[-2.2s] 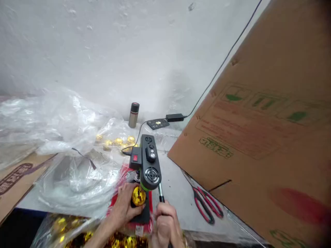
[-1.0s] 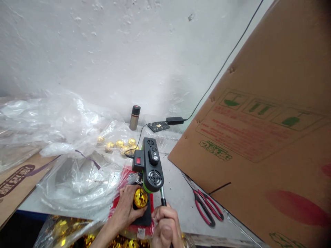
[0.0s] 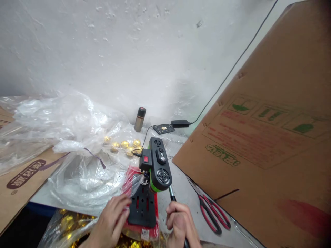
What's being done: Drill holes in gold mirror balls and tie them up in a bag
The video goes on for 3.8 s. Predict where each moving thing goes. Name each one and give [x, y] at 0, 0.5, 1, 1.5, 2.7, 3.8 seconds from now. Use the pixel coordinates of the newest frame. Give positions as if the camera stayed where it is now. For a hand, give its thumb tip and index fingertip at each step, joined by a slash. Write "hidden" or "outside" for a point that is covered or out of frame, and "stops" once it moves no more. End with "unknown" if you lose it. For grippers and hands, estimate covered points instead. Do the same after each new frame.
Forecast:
drill press lever with black grip: [175, 209] [175, 210] [182, 208] [181, 211] [173, 207] [168, 210]
gold mirror ball: hidden hidden [133, 198] [142, 196] [144, 200] [144, 199]
left hand: [124, 211]/[131, 200] [146, 172]/[145, 170] [134, 195]/[134, 189] [144, 203]/[142, 185] [145, 208]/[145, 194] [144, 206]/[144, 194]
right hand: [179, 214]/[167, 231] [177, 216]/[166, 234] [183, 205]/[176, 226] [182, 209]/[175, 227] [177, 224]/[163, 232] [172, 225]/[159, 229]

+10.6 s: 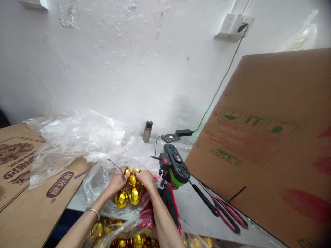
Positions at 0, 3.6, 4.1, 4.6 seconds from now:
gold mirror ball: [135, 196] [159, 198] [164, 198] [165, 203]
gold mirror ball: [132, 180] [137, 185] stops
gold mirror ball: [128, 173] [139, 173] stops
gold mirror ball: [137, 173] [148, 180] stops
left hand: [129, 172]/[128, 168] [163, 200]/[153, 189] [169, 203]/[159, 191] [169, 209]/[162, 193]
right hand: [134, 170]/[138, 173] [175, 231]/[156, 236] unknown

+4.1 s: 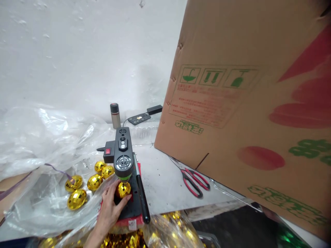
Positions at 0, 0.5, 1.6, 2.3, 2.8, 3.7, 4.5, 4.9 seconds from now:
gold mirror ball: [124, 189] [127, 192] [128, 192] [128, 192] [127, 192] outside hidden hidden
left hand: [126, 194]/[120, 182] [129, 198]/[125, 182] [131, 201]/[128, 186] [130, 200]/[128, 183] [129, 200]/[127, 182] outside/[101, 237] [74, 201]/[70, 195] [81, 196]/[77, 188]

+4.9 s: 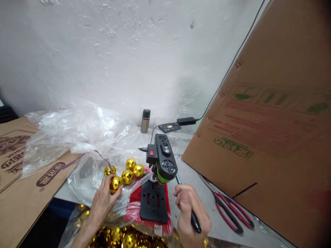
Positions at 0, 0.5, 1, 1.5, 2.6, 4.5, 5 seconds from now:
drill press lever with black grip: [186, 200] [191, 192] [191, 196] [183, 197] [181, 198] [183, 202] [184, 201]
gold mirror ball: [115, 184] [145, 191] [154, 194] [155, 196] [156, 196] hidden hidden
gold mirror ball: [110, 171] [110, 171] [110, 171] [110, 171] [110, 171] [110, 171] [119, 179]
left hand: [119, 184]/[114, 176] [145, 192]/[141, 181] [156, 200]/[152, 184] [157, 204]/[154, 186] [157, 205]/[154, 187] [113, 214]/[117, 203] unknown
right hand: [182, 194]/[177, 205] [185, 185]/[182, 198] [186, 188]/[181, 198] [184, 200]/[176, 210] [181, 203]/[172, 212] [181, 195]/[175, 208] [181, 195]/[175, 210]

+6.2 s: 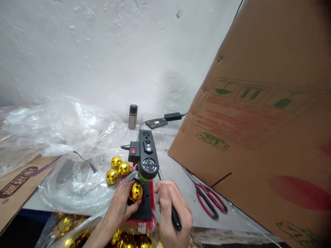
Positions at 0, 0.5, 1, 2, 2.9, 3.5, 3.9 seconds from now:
drill press lever with black grip: [168, 198] [166, 195] [160, 193] [159, 195] [162, 201] [162, 201] [166, 194]
gold mirror ball: [112, 176] [112, 176] [112, 176] [112, 176] [112, 176] [109, 174] [127, 188]
left hand: [135, 198]/[135, 182] [143, 200]/[141, 185] [141, 202]/[141, 187] [142, 201]/[142, 185] unknown
right hand: [164, 189]/[156, 200] [163, 190]/[156, 204] [161, 200]/[152, 212] [161, 202]/[149, 213] [160, 196]/[153, 209] [161, 195]/[154, 211] [165, 184]/[157, 201]

